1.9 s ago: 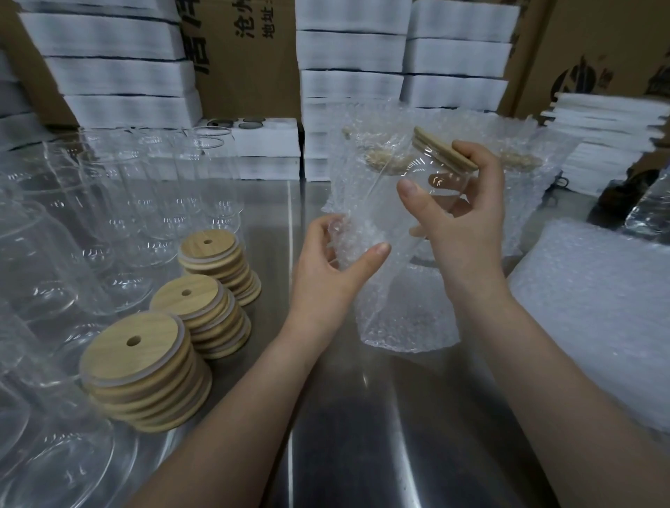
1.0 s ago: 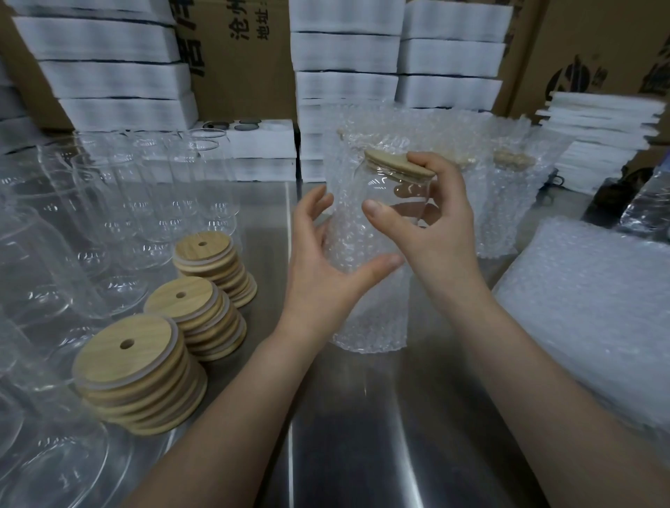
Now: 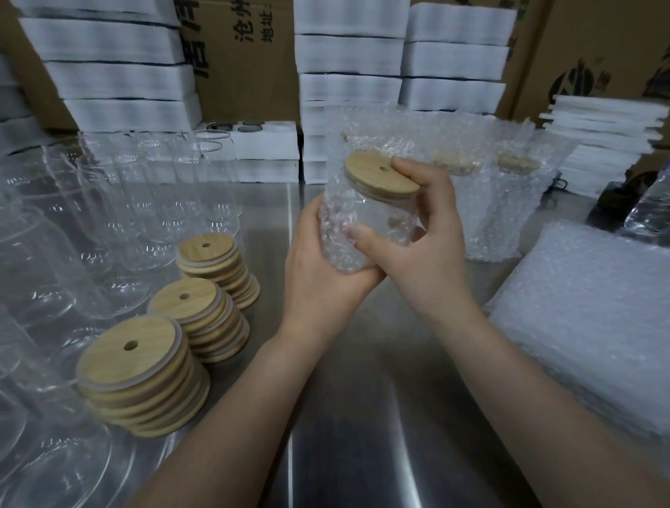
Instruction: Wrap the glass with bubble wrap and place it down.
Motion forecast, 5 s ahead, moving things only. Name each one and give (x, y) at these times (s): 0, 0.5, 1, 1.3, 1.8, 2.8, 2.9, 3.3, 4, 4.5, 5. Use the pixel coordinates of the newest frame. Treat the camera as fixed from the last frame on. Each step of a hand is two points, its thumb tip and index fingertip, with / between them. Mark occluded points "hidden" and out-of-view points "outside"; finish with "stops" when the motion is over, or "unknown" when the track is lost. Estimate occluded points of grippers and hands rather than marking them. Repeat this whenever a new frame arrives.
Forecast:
glass with wooden lid: (372, 218) (361, 231) (352, 247) (355, 255) (366, 264) (374, 255) (378, 255) (380, 258) (379, 261) (379, 260) (372, 258)
bubble wrap bag: (351, 239) (345, 239) (356, 247) (357, 246) (367, 249) (375, 243) (378, 242) (379, 243) (378, 241) (379, 242) (372, 241)
left hand: (397, 252)/(349, 192) (392, 252)/(340, 185) (382, 231)/(322, 174) (371, 233)/(332, 189) (353, 210)/(331, 186) (357, 331)/(356, 272) (374, 319)/(360, 246) (344, 196)/(340, 181) (347, 193)/(339, 171) (331, 225)/(341, 219) (344, 217)/(343, 212)
right hand: (346, 224)/(392, 162) (336, 241)/(375, 190) (401, 212)/(386, 164) (389, 201)/(382, 193) (409, 193)/(422, 191) (426, 188)/(431, 187) (428, 186)/(433, 184) (426, 191)/(417, 180) (427, 194)/(418, 177) (421, 208)/(433, 198) (401, 175)/(407, 208)

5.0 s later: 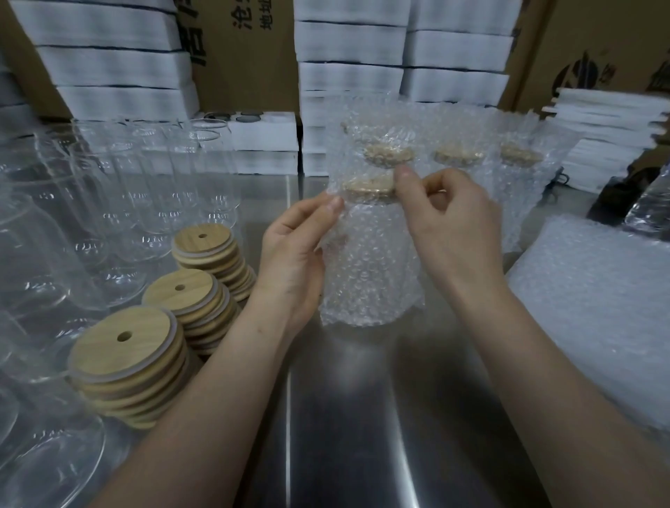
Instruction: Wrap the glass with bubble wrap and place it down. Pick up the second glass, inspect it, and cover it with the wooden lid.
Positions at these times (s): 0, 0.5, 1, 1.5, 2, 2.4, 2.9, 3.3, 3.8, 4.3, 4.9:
glass with wooden lid: (372, 249) (365, 244) (299, 188) (295, 146) (298, 163) (303, 163) stops
bubble wrap bag: (372, 233) (367, 228) (301, 188) (298, 144) (301, 161) (304, 162) (309, 155) stops
clear empty glass: (211, 181) (211, 181) (211, 181) (211, 181) (211, 181) (211, 181) (211, 181) (212, 183) (308, 135) (372, 266) (361, 256)
left hand: (344, 208)/(342, 202) (385, 239)/(332, 186) (343, 240)/(249, 194) (325, 260)/(330, 251) (320, 269)/(331, 264) (321, 268)/(332, 263) (324, 265)/(332, 265) (320, 260)/(325, 266) (303, 239)/(264, 213) (353, 217)/(370, 232) (345, 224)/(352, 211)
right hand: (402, 164)/(408, 200) (325, 222)/(375, 168) (262, 164)/(316, 129) (270, 109)/(314, 85) (283, 142)/(307, 116) (308, 134)/(307, 119) (239, 132)/(206, 101) (194, 163)/(210, 153) (294, 90)/(349, 54) (379, 201)/(397, 185) (362, 228)/(367, 203)

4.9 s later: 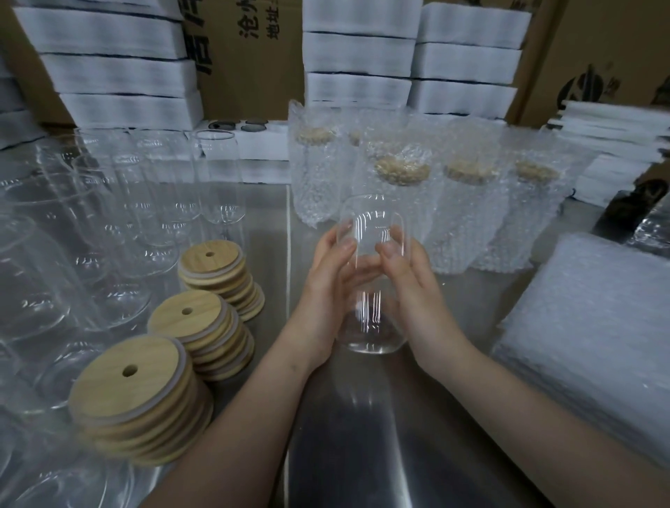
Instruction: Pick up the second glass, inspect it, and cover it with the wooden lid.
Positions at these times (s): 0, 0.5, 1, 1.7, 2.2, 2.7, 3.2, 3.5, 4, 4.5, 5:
clear empty glass: (372, 274) (375, 277) (373, 275) (388, 268) (380, 286) (385, 283) (382, 285) (387, 284) (379, 287) (380, 289) (387, 283)
left hand: (359, 244)/(364, 228) (398, 273)/(366, 223) (381, 268)/(369, 219) (367, 235)/(366, 215) (394, 241)/(375, 235) (354, 228)/(381, 236) (345, 227)/(356, 209) (406, 245)/(375, 217) (368, 225)/(375, 231) (345, 223)/(373, 219) (429, 267)/(378, 209)
right hand: (379, 251)/(380, 222) (407, 237)/(389, 219) (413, 227)/(369, 231) (434, 219)/(381, 231) (413, 230)/(394, 229) (427, 219)/(397, 222) (424, 226)/(362, 237) (406, 217)/(391, 225) (423, 221)/(399, 222) (412, 221)/(363, 238) (428, 223)/(390, 223)

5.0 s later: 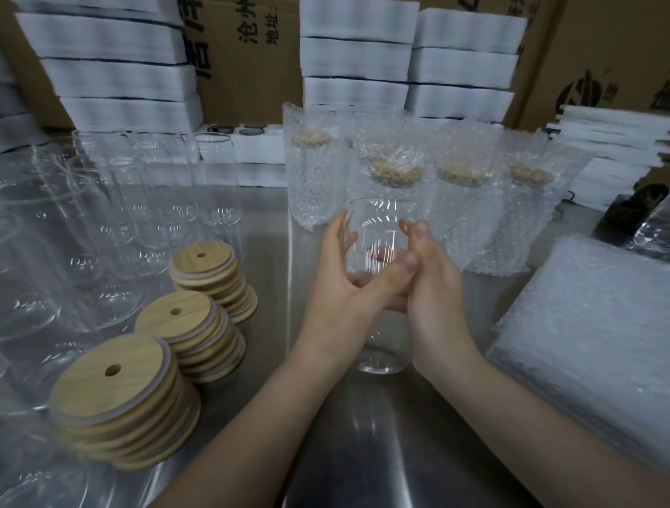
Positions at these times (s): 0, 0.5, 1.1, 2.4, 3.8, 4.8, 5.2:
clear empty glass: (379, 285) (375, 285) (379, 283) (380, 289) (366, 270) (355, 247) (366, 252)
left hand: (417, 267)/(369, 210) (342, 217)/(371, 220) (381, 227)/(368, 215) (324, 233)/(365, 239) (407, 298)/(385, 223) (403, 272)/(329, 205) (407, 278)/(349, 205)
right hand: (417, 223)/(380, 224) (413, 227)/(384, 230) (380, 233)/(382, 214) (420, 224)/(374, 232) (405, 231)/(410, 232) (394, 241)/(380, 193) (382, 255)/(387, 197)

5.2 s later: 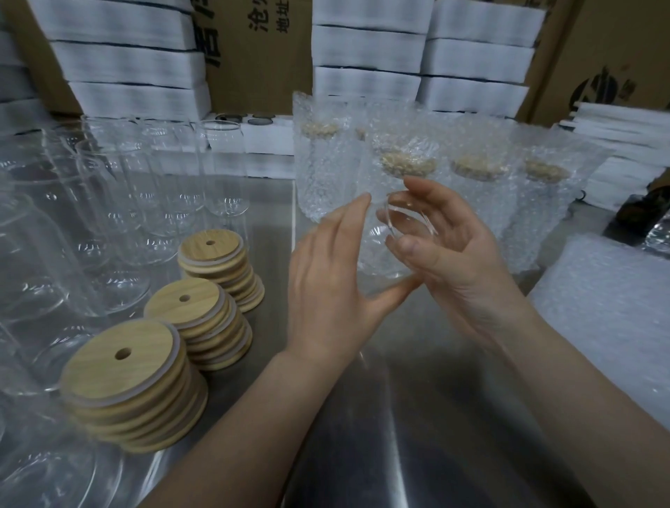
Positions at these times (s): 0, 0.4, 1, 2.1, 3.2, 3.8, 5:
clear empty glass: (379, 243) (386, 260) (341, 248) (345, 248) (370, 261) (364, 260) hidden
left hand: (419, 271)/(362, 195) (438, 297)/(407, 209) (295, 190)/(324, 210) (330, 209)/(362, 215) (334, 215)/(396, 235) (329, 214)/(384, 232) unknown
right hand: (396, 246)/(402, 188) (439, 203)/(433, 179) (347, 312)/(354, 217) (394, 237)/(369, 204) (350, 271)/(395, 218) (419, 230)/(397, 219) (203, 336)/(175, 295)

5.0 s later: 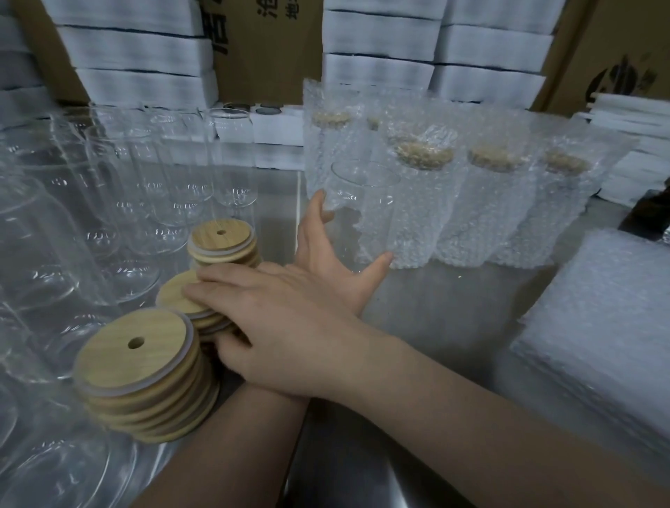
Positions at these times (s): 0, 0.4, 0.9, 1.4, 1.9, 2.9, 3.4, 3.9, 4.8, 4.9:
round wooden lid with hole: (193, 292) (303, 264) (409, 237) (418, 250) (426, 252) (406, 236) (423, 249) (424, 242) (409, 252) (406, 253)

